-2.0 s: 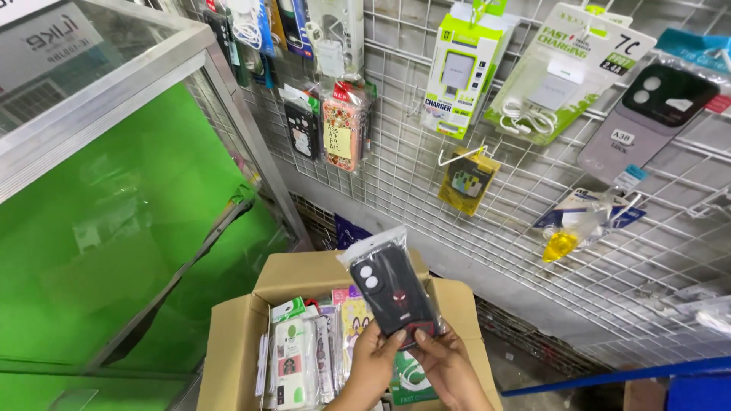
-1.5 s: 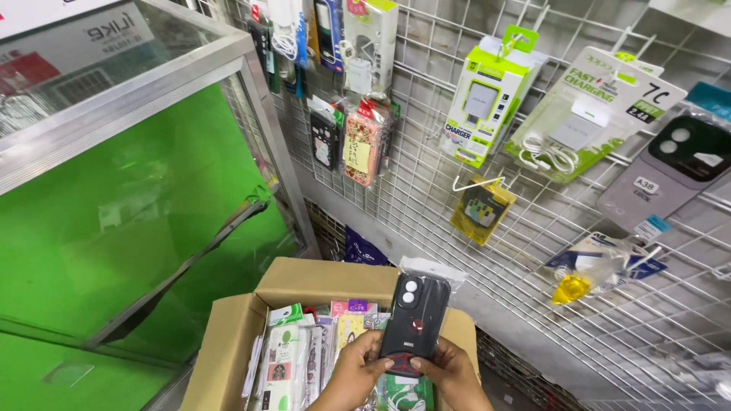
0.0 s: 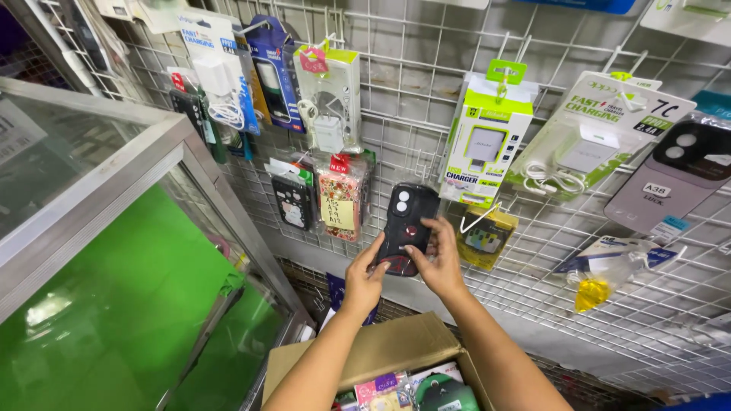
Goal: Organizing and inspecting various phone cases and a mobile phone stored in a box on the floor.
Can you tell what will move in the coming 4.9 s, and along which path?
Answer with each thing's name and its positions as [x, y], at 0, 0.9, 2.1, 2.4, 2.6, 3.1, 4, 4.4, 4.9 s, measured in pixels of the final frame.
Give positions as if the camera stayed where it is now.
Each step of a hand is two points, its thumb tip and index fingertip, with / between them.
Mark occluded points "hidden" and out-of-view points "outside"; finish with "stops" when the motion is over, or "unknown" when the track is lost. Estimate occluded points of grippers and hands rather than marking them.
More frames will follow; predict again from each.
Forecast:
black phone case with red spider design: [407, 228] [399, 225] [406, 206] [414, 202] [418, 201] [424, 197] [429, 237] stops
yellow cartoon bunny phone case: [385, 403] [385, 403] [385, 403] [385, 403] [385, 403] [385, 403] [385, 403] outside outside
clear plastic sleeve with purple tag: [385, 395] [385, 395] [385, 395] [385, 395] [385, 395] [385, 395] [385, 395] outside outside
left hand: [388, 266]/[381, 233] [387, 264]/[381, 235] [396, 242]/[388, 216] [402, 236]/[396, 219] [402, 233]/[398, 219] [410, 246]/[395, 223] outside outside outside
right hand: [407, 250]/[425, 220] [407, 231]/[433, 186] [413, 207]/[440, 170] [420, 227]/[436, 205] [417, 235]/[422, 220] [422, 236]/[429, 214] outside/[458, 386] outside/[463, 400] outside

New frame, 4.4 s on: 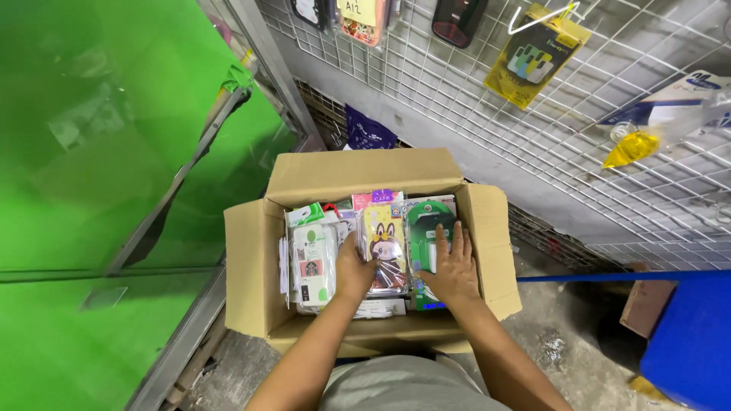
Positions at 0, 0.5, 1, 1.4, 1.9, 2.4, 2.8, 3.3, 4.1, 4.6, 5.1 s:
yellow cartoon bunny phone case: [385, 248] [384, 248] [387, 251] [382, 250] [382, 248] [380, 237] [371, 239] [353, 204] [361, 191] [378, 194] [381, 207]
clear plastic sleeve with purple tag: [385, 241] [384, 240] [388, 243] [383, 242] [383, 240] [381, 230] [373, 231] [343, 196] [347, 185] [367, 189] [368, 205]
left hand: [377, 262]/[357, 234] [381, 269]/[361, 260] [382, 270]/[356, 256] [366, 264]/[357, 266] [376, 269]/[340, 235] [397, 277]/[351, 234] [388, 266]/[344, 229] [346, 253]/[376, 185] [372, 229]/[377, 204] [388, 236]/[393, 201] [316, 205]/[312, 191]
right hand: [418, 275]/[443, 224] [409, 259]/[418, 228] [412, 255]/[418, 234] [408, 261]/[414, 242] [425, 256]/[432, 237] [422, 255]/[426, 238] [428, 257]/[432, 239] [420, 241]/[417, 227] [426, 233]/[422, 227] [435, 233]/[434, 224] [441, 234]/[438, 225]

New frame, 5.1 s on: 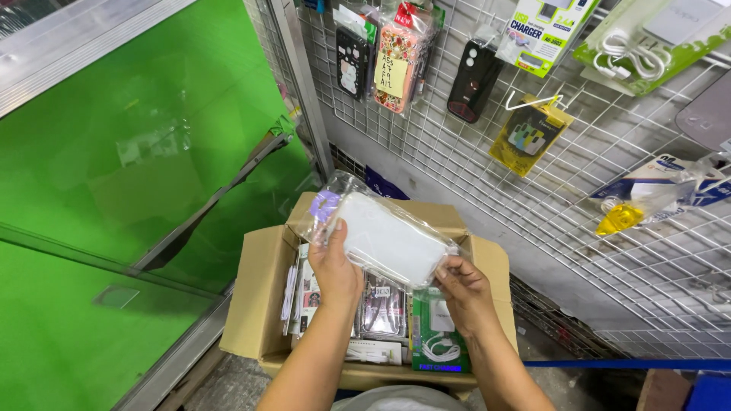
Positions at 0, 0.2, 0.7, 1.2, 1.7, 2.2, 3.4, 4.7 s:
yellow cartoon bunny phone case: [391, 240] [395, 243] [394, 246] [414, 263] [440, 241] [413, 241] [394, 237] [453, 253]
clear plastic sleeve with purple tag: [380, 232] [381, 235] [384, 237] [356, 228] [354, 275] [352, 277] [352, 277] [360, 281]
left hand: [336, 224]/[334, 213] [334, 223]/[340, 214] [330, 222]/[345, 226] [340, 225]/[320, 200] [350, 272]/[323, 236] [408, 271]/[403, 249] [393, 274]/[391, 252] [364, 297]/[356, 262]
right hand: [443, 272]/[441, 263] [454, 272]/[446, 267] [446, 278]/[444, 272] [446, 283]/[448, 274] [468, 268]/[471, 262] [418, 284]/[432, 253] [404, 284]/[407, 263] [461, 265]/[479, 235]

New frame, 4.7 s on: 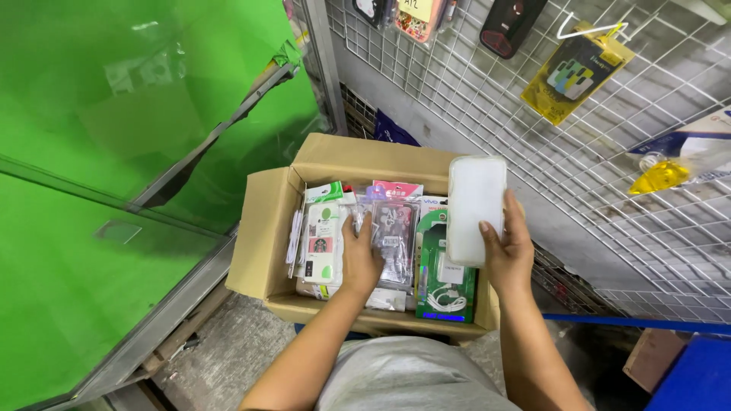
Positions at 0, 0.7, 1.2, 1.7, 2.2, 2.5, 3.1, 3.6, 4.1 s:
yellow cartoon bunny phone case: [475, 211] [445, 205] [442, 259] [438, 255] [429, 244] [433, 252] [436, 238] [418, 218] [411, 193]
clear plastic sleeve with purple tag: [371, 234] [438, 154] [382, 142] [386, 149] [383, 184] [388, 163] [382, 145] [380, 155] [410, 194]
left hand: [374, 250]/[367, 214] [414, 246]/[419, 214] [387, 210]/[390, 196] [384, 219]/[392, 190] [388, 234]/[386, 180] [396, 244]/[384, 172] [412, 254]/[398, 180] [405, 248]/[385, 170] [412, 281]/[429, 214]
right hand: [483, 224]/[507, 193] [458, 222]/[455, 219] [464, 273]/[459, 264] [459, 268]/[456, 257] [449, 258]/[446, 251] [452, 265]/[450, 250] [452, 246]/[469, 216] [441, 285]/[448, 220] [439, 262]/[444, 230]

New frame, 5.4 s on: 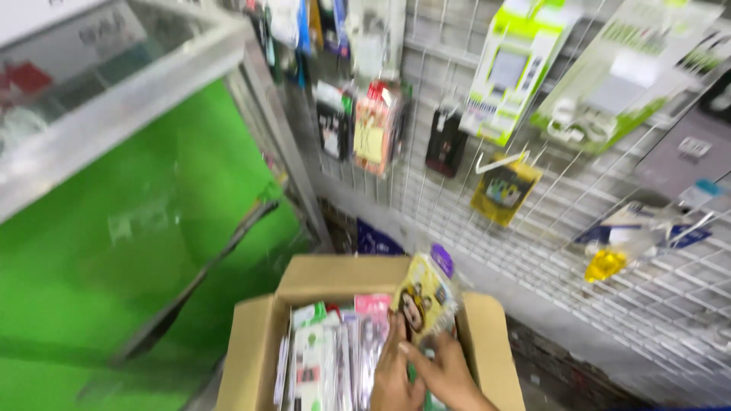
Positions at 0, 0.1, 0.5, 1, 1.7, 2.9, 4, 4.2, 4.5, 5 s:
yellow cartoon bunny phone case: [423, 299] [429, 287] [403, 257] [414, 186] [418, 175] [421, 169] [431, 177] stops
clear plastic sleeve with purple tag: [427, 293] [434, 280] [405, 249] [416, 176] [421, 164] [423, 157] [430, 175] stops
clear plastic sleeve with pink header: [372, 337] [372, 337] [372, 337] [372, 337] [372, 337] [372, 337] [372, 337] [372, 337] [378, 367] [373, 385]
left hand: [417, 361]/[399, 323] [421, 358]/[408, 315] [390, 283]/[392, 265] [403, 217]/[402, 189] [405, 210]/[405, 184] [409, 207]/[412, 182] [412, 205]/[405, 180] [394, 270]/[397, 249] [359, 400]/[369, 374] [355, 400]/[347, 367]
right hand: [407, 347]/[413, 326] [422, 329]/[419, 321] [409, 285]/[409, 271] [421, 220]/[426, 209] [451, 182]/[453, 176] [467, 146]/[471, 146] [450, 378]/[450, 372] [412, 382]/[419, 368] [391, 366]/[417, 330] [390, 370]/[402, 356]

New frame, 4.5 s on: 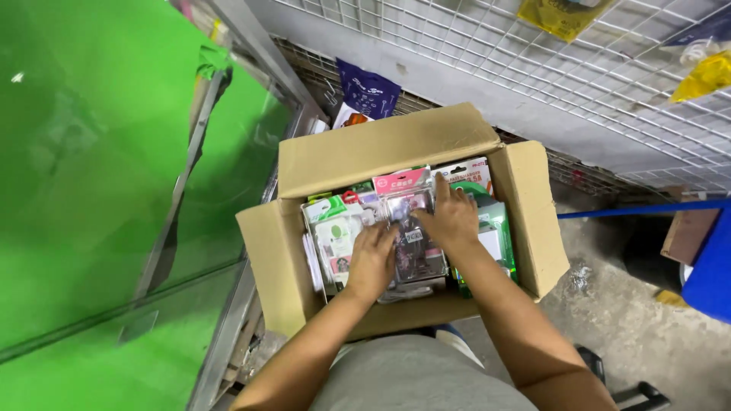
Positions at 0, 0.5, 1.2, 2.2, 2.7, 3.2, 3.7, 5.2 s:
dark floral phone case: [413, 235] [410, 245] [333, 245] [340, 222] [392, 216] [496, 181] [437, 174] [395, 190]
clear plastic sleeve with pink header: [411, 226] [408, 254] outside [277, 340] [305, 279] [340, 238] outside outside
left hand: [389, 250]/[395, 226] [386, 252]/[371, 224] [309, 234]/[345, 171] [283, 208]/[300, 174] [312, 166]/[303, 140] [331, 186]/[329, 168] [411, 213]/[384, 180] [411, 240]/[400, 211]
right hand: [415, 213]/[440, 171] [413, 215]/[424, 199] [383, 300]/[373, 271] [405, 241]/[417, 234] [440, 238]/[443, 210] [531, 210]/[538, 187] [477, 204]/[480, 180] [422, 250]/[420, 229]

